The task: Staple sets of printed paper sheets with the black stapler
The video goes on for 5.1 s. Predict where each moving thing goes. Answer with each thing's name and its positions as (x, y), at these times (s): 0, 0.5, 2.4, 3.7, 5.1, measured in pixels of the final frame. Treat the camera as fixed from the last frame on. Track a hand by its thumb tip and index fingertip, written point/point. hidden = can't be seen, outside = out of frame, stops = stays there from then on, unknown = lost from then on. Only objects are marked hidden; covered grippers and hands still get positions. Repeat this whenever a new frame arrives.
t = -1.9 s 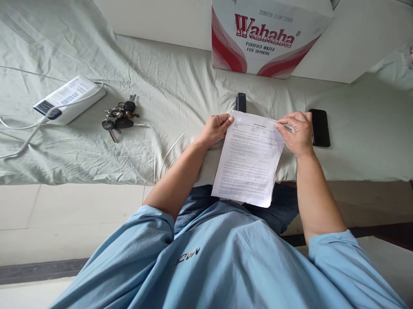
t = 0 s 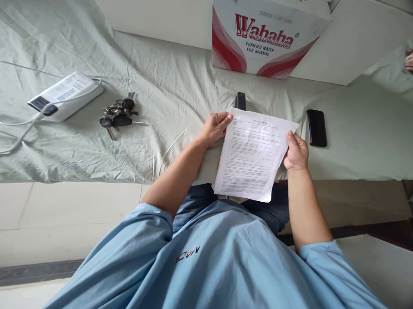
left hand: (237, 115)/(224, 127) (237, 115)/(226, 128) (228, 116)/(232, 112) (231, 133)/(223, 141) (229, 124)/(224, 133)
right hand: (288, 131)/(283, 139) (283, 138)/(286, 154) unknown

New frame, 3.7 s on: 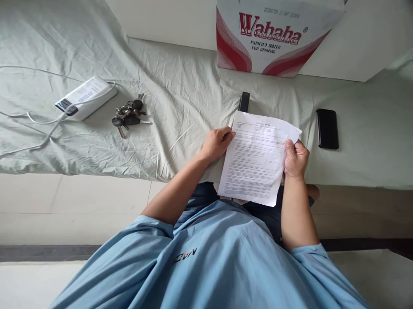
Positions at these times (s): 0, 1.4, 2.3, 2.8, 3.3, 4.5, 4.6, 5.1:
stack of printed paper sheets: (257, 158) (251, 151) (258, 164) (255, 164) (262, 163) (260, 160) (260, 161) (262, 165)
black stapler: (245, 102) (245, 102) (245, 102) (245, 102) (245, 102) (240, 104) (240, 105) (243, 112)
left hand: (234, 133)/(225, 141) (230, 124)/(226, 133) (228, 129)/(228, 134) (233, 124)/(230, 125) (232, 122)/(232, 116) (233, 122)/(244, 116) (233, 122)/(244, 117) (232, 117)/(235, 105)

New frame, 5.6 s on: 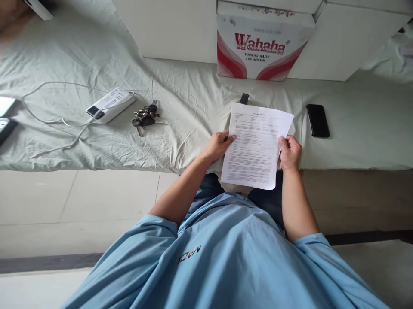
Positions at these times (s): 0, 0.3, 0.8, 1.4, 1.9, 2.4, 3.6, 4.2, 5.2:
stack of printed paper sheets: (255, 145) (251, 149) (255, 148) (255, 148) (250, 147) (250, 145) (250, 145) (248, 145) (246, 144)
left hand: (240, 136)/(233, 144) (239, 137)/(235, 139) (232, 133)/(229, 141) (227, 127)/(220, 137) (227, 129)/(223, 130) (228, 126)/(227, 133) (227, 126)/(225, 131) (226, 125)/(227, 131) (227, 125)/(229, 130)
right hand: (279, 137)/(279, 143) (274, 141)/(278, 141) (279, 140)/(280, 137) (285, 138)/(283, 137) (280, 130)/(281, 139) (279, 129)/(279, 139) (283, 125)/(284, 137) (278, 123)/(279, 134) (282, 130)/(284, 134)

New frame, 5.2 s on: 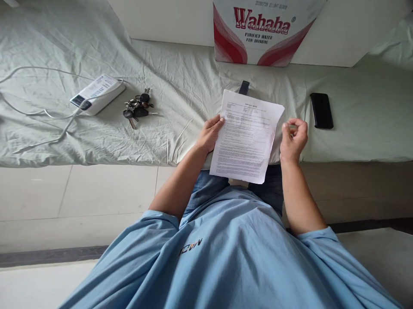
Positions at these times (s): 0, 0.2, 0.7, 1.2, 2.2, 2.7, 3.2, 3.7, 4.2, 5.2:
stack of printed paper sheets: (246, 136) (244, 136) (245, 133) (250, 130) (275, 103) (279, 120) (260, 130) (265, 150) (255, 147) (248, 152)
left hand: (226, 116)/(228, 121) (227, 115)/(230, 120) (225, 113)/(228, 117) (226, 114)/(229, 116) (229, 120)/(227, 105) (233, 112)/(226, 117) (234, 120)/(223, 128) (250, 128)/(239, 132) (229, 112)/(234, 110) (228, 108)/(234, 110)
right hand: (285, 120)/(286, 125) (284, 158)/(281, 164) (256, 172)/(256, 172) (271, 166)/(273, 174) (295, 148)/(298, 141) (291, 137)/(296, 130) (296, 151)/(300, 155) (280, 111)/(279, 110) (270, 108)/(274, 115) (269, 120)/(276, 125)

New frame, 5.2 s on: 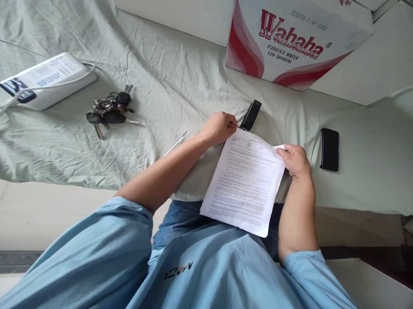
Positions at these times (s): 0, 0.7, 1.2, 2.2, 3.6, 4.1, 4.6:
stack of printed paper sheets: (244, 180) (255, 177) (261, 174) (262, 176) (255, 168) stops
left hand: (231, 127)/(237, 129) (238, 124)/(245, 124) (234, 123)/(254, 120) (244, 110)/(245, 117) (251, 133)/(234, 133) unknown
right hand: (274, 148)/(281, 156) (285, 142)/(293, 156) (286, 137)/(289, 146) (298, 145)/(292, 147) (293, 142)/(293, 144) (296, 143)/(297, 148) (292, 144)/(294, 148)

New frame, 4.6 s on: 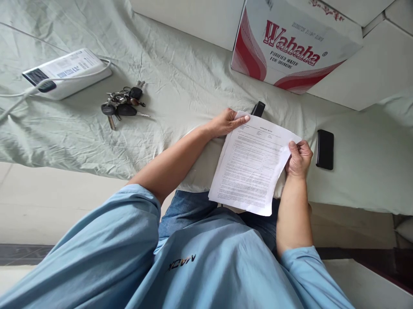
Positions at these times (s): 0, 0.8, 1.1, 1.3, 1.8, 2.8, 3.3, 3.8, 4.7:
stack of printed paper sheets: (252, 163) (252, 164) (252, 164) (252, 163) (253, 159) (276, 162) (276, 167) (286, 138) (268, 182)
right hand: (290, 142)/(292, 147) (289, 142)/(292, 149) (289, 142)/(293, 149) (288, 142)/(292, 149) (280, 192)/(279, 198) (271, 193)/(274, 186) unknown

